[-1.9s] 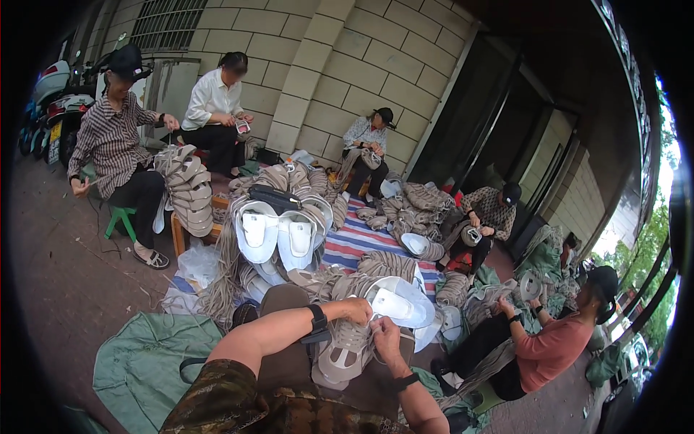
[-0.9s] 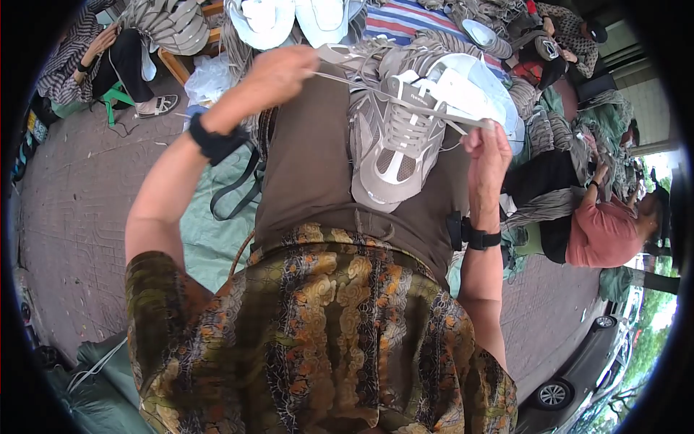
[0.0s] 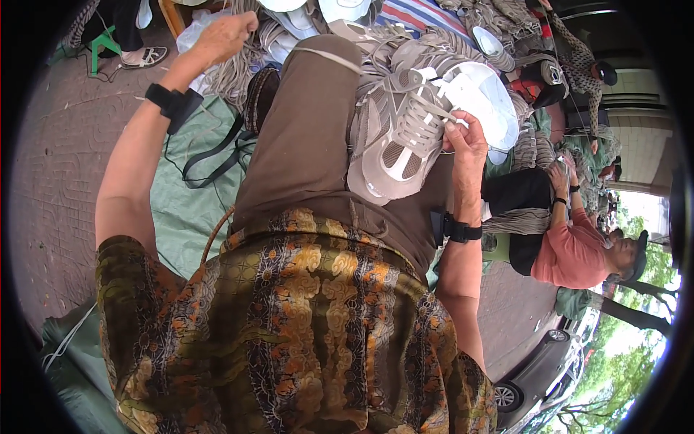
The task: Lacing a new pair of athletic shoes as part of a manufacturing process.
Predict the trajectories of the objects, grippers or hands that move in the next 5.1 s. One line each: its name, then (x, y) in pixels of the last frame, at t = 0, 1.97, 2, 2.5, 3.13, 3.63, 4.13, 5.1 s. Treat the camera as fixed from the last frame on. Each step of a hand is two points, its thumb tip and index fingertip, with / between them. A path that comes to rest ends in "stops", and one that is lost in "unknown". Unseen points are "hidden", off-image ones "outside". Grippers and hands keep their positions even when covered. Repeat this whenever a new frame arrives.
flat beige shoelace: (425, 112) (426, 101) (426, 101) (422, 101) (420, 101) (421, 103) (423, 105) (406, 104)
left hand: (246, 29)/(249, 26) (359, 21)/(347, 26) (358, 20)/(344, 25) (303, 35)/(298, 35) (262, 40)/(256, 38) (281, 48)/(298, 29) (347, 71)/(354, 66) (249, 46)/(249, 44)
right hand: (449, 124)/(452, 114) (499, 160)/(501, 163) (498, 162)/(500, 165) (501, 194)/(500, 197) (482, 142)/(480, 141) (459, 123)/(461, 122) (459, 126)/(459, 121) (449, 118)/(447, 117)

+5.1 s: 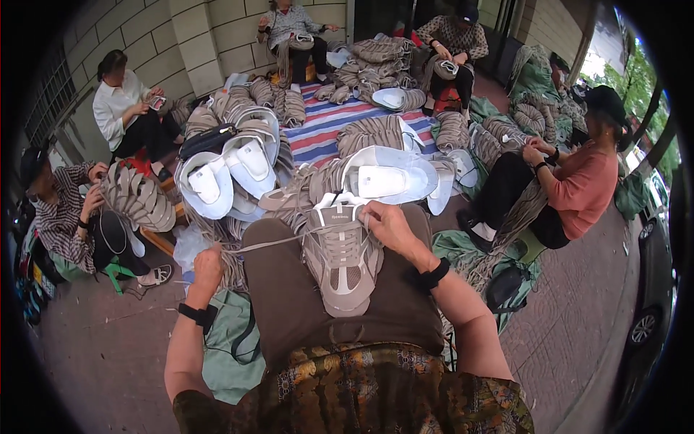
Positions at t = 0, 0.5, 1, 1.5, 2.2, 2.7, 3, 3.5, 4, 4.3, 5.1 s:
left hand: (218, 254)/(217, 253) (304, 206)/(310, 205) (309, 222)/(316, 218) (316, 222)/(321, 219) (317, 224)/(320, 221) (322, 217)/(321, 216) (320, 214)/(320, 216) (318, 218)/(318, 215) (320, 230)/(320, 226) (322, 213)/(328, 206) (323, 223)/(327, 217)
right hand: (363, 217)/(364, 216) (372, 219)/(370, 216) (371, 219)/(369, 216) (373, 221)/(372, 222) (343, 215)/(341, 212) (342, 216)/(337, 214) (338, 214)/(336, 214) (409, 184)/(411, 182) (396, 203)/(392, 192) (357, 213)/(356, 207) (369, 206)/(368, 214)

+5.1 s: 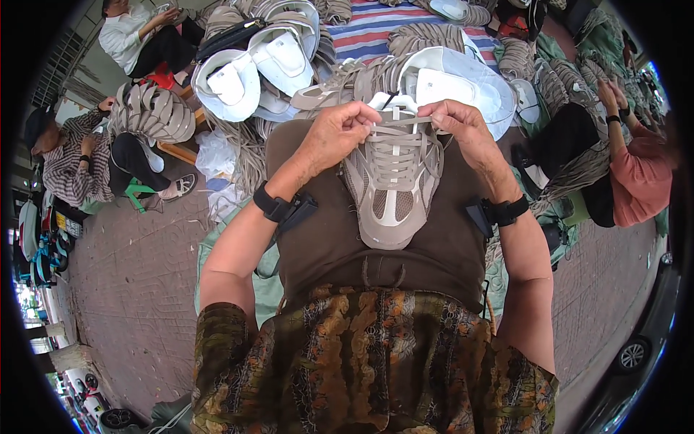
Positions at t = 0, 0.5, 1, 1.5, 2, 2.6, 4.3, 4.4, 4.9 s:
beige mesh sneaker upper: (394, 176) (391, 169) (392, 183) (396, 179) (389, 195) (390, 176) stops
flat beige shoelace: (397, 130) (393, 136) (399, 149) (400, 150) (400, 161) (385, 134) (392, 140) (390, 138) (397, 132)
left hand: (372, 129)/(377, 122) (364, 93)/(374, 86) (413, 121)/(422, 120) (417, 127)/(423, 125) (420, 126)/(416, 124) (245, 150)/(239, 148) (369, 127)/(374, 117) (372, 127)/(376, 119) (364, 116)/(366, 112)
right hand: (435, 116)/(432, 126) (441, 131)/(437, 113) (436, 127)/(439, 132) (430, 124)/(438, 129) (458, 107)/(452, 127) (430, 122)/(428, 131) (400, 120)/(398, 112) (407, 116)/(411, 111) (471, 135)/(470, 137)

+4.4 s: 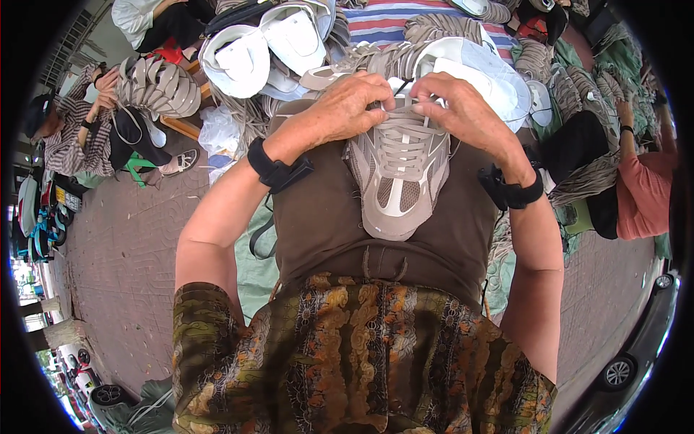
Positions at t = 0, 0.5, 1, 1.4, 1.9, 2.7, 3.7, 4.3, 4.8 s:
beige mesh sneaker upper: (400, 167) (400, 167) (389, 169) (391, 181) (381, 163) stops
flat beige shoelace: (402, 126) (410, 120) (396, 131) (404, 141) (384, 128) stops
left hand: (383, 113)/(388, 105) (376, 101)/(378, 97) (354, 61)/(369, 56) (401, 98)/(408, 98) (406, 216)/(421, 203) (394, 217)/(409, 206) (396, 224)/(408, 208) (397, 229)/(411, 227) (397, 226)/(414, 220)
right hand: (421, 105)/(426, 100) (485, 132)/(484, 134) (495, 143)/(489, 143) (465, 171)/(461, 164) (341, 227)/(327, 191) (338, 225)/(335, 197) (339, 225)/(346, 195) (333, 222)/(344, 203) (336, 223)/(347, 204)

